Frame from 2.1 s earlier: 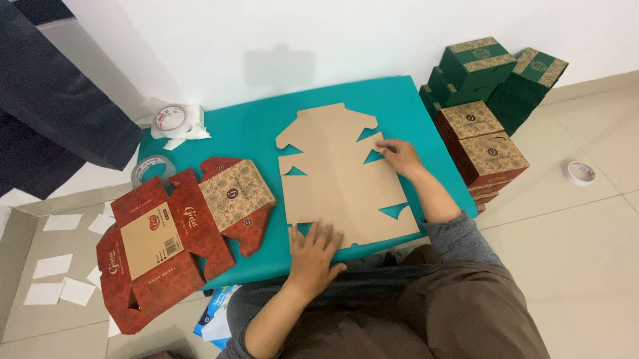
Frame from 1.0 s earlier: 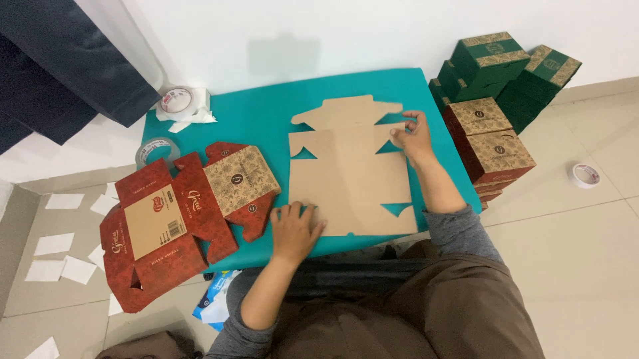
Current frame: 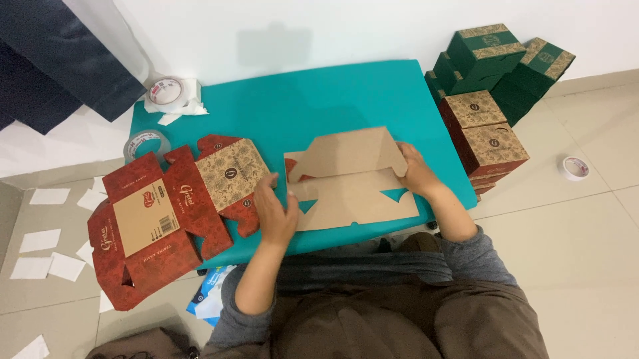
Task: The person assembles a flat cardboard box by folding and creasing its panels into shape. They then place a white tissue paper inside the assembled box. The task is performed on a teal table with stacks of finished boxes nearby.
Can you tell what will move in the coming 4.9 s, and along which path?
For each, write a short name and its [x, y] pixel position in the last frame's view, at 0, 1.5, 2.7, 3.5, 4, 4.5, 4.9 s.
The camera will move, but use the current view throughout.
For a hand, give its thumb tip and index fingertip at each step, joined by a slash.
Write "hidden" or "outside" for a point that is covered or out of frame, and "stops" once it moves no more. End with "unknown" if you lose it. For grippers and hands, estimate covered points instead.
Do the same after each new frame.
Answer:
red and kraft cardboard box blank: [348, 177] [345, 186] [344, 190] [343, 189] [344, 186] [342, 167] [343, 164]
left hand: [290, 193]/[278, 173] [325, 177]/[320, 156] [341, 248]/[337, 206] [314, 209]/[307, 186] [306, 205]/[298, 183] [310, 210]/[286, 190] [336, 183]/[310, 172]
right hand: [395, 166]/[392, 146] [346, 173]/[358, 150] [376, 239]/[385, 187] [365, 240]/[359, 195] [366, 226]/[362, 193] [360, 193]/[362, 184] [361, 175]/[365, 175]

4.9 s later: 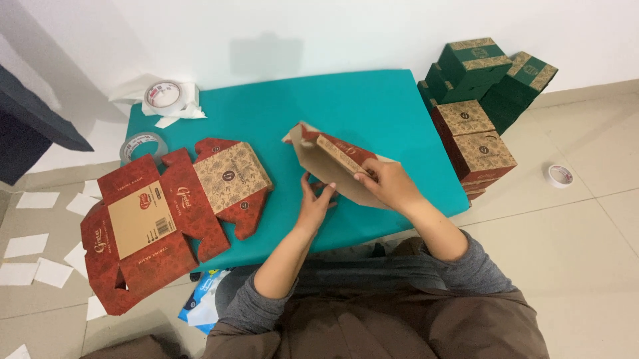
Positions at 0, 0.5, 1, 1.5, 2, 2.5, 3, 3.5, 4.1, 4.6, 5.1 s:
red and kraft cardboard box blank: [341, 165] [351, 154] [338, 138] [337, 131] [332, 169] [326, 158] [327, 156] [327, 154] [326, 153] [329, 161] [329, 159]
left hand: [334, 184]/[308, 172] [328, 167]/[310, 154] [309, 162]/[300, 150] [257, 96]/[259, 87] [328, 192]/[331, 181] [274, 174]/[270, 155] [329, 209]/[312, 184] [319, 197]/[313, 176] [309, 213]/[287, 177] [338, 240]/[340, 221] [343, 242]/[348, 209]
right hand: [359, 175]/[363, 175] [341, 185]/[346, 164] [391, 135]/[384, 139] [401, 175]/[407, 166] [360, 245]/[366, 233] [323, 198]/[322, 170] [344, 194]/[350, 169] [339, 180]/[345, 156] [372, 191]/[365, 186] [382, 225]/[397, 198] [362, 245]/[357, 212]

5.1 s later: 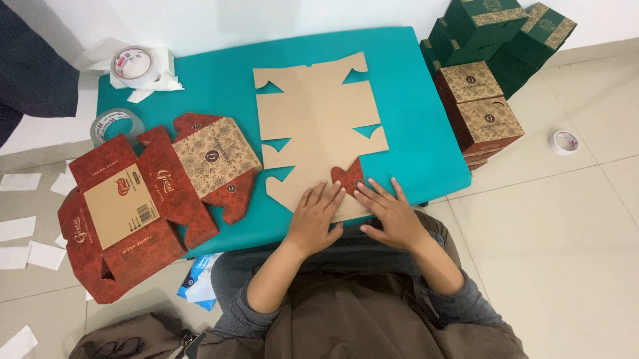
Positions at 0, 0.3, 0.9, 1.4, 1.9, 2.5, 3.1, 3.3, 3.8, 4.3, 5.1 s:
red and kraft cardboard box blank: [321, 138] [321, 139] [318, 142] [320, 140] [322, 142] [321, 139] [313, 130] [314, 130] [315, 130] [315, 133] [326, 157]
left hand: [338, 225]/[343, 190] [338, 225]/[343, 191] [337, 228]/[336, 193] [297, 227]/[275, 200] [329, 230]/[321, 195] [303, 196]/[294, 161] [316, 205]/[317, 190] [320, 216]/[328, 198] [321, 225]/[316, 198] [323, 212]/[325, 211] [344, 205]/[345, 171]
right hand: [358, 228]/[353, 194] [351, 202]/[350, 168] [366, 206]/[376, 179] [360, 209]/[366, 186] [360, 215]/[366, 185] [359, 209]/[358, 199] [353, 192]/[357, 180] [342, 207]/[335, 194] [343, 219]/[352, 190] [381, 161]/[390, 142] [355, 205]/[349, 178]

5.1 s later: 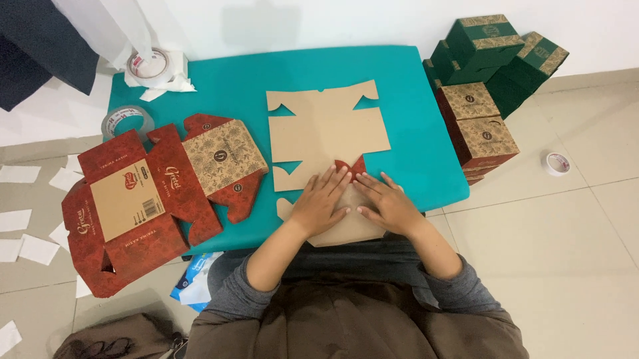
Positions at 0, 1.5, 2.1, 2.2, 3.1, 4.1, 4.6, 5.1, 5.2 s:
red and kraft cardboard box blank: [332, 162] [331, 163] [331, 162] [331, 162] [334, 159] [347, 145] [349, 150] [331, 150] [330, 150]
left hand: [347, 208]/[349, 175] [294, 204]/[275, 178] [326, 218]/[327, 191] [326, 211]/[324, 185] [323, 265]/[316, 215] [275, 174]/[277, 139] [321, 176]/[321, 153] [307, 209]/[301, 190] [298, 208]/[287, 186]
right hand: [358, 209]/[353, 182] [338, 216]/[352, 186] [329, 222]/[329, 190] [329, 222]/[329, 190] [356, 252]/[347, 215] [431, 170]/[432, 157] [382, 210]/[381, 197] [399, 189]/[402, 174] [399, 188]/[405, 171]

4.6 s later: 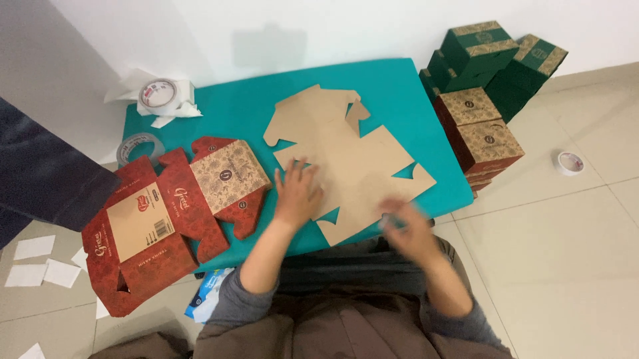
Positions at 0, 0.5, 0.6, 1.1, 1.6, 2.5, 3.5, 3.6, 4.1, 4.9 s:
red and kraft cardboard box blank: [345, 164] [328, 164] [327, 164] [330, 167] [331, 163] [329, 160] [327, 169] [328, 168] [324, 170] [326, 161]
left hand: [319, 190]/[318, 168] [306, 224]/[300, 205] [297, 223]/[286, 202] [295, 211]/[284, 181] [342, 224]/[333, 194] [333, 203]/[315, 167] [299, 235]/[282, 209] [300, 239]/[285, 210] [301, 255]/[281, 218] [299, 212]/[289, 185]
right hand: [380, 222]/[378, 208] [397, 200]/[400, 184] [397, 198]/[402, 181] [386, 190]/[385, 167] [358, 203]/[357, 184] [338, 206]/[346, 173] [374, 208]/[386, 172] [368, 209]/[383, 175] [292, 227]/[287, 203] [351, 223]/[344, 210]

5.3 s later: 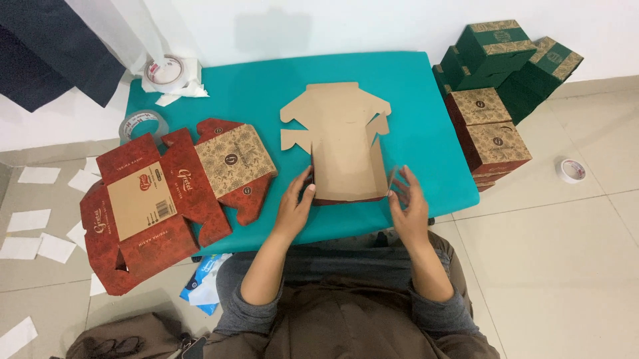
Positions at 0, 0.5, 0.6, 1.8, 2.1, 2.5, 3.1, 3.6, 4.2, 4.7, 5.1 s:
left hand: [313, 185]/[311, 167] [350, 187]/[358, 166] [356, 189]/[369, 167] [350, 197]/[365, 178] [353, 198]/[370, 181] [328, 192]/[340, 166] [308, 187]/[311, 157] [331, 173]/[329, 153] [337, 169]/[333, 156] [337, 170]/[334, 157] [341, 173]/[340, 153]
right hand: [390, 192]/[405, 165] [381, 192]/[381, 170] [380, 193]/[381, 171] [383, 192]/[382, 176] [375, 180]/[376, 162] [366, 192]/[368, 175] [408, 184]/[396, 171] [351, 194]/[347, 186] [350, 197]/[356, 196] [364, 187]/[370, 193] [365, 188]/[370, 191]

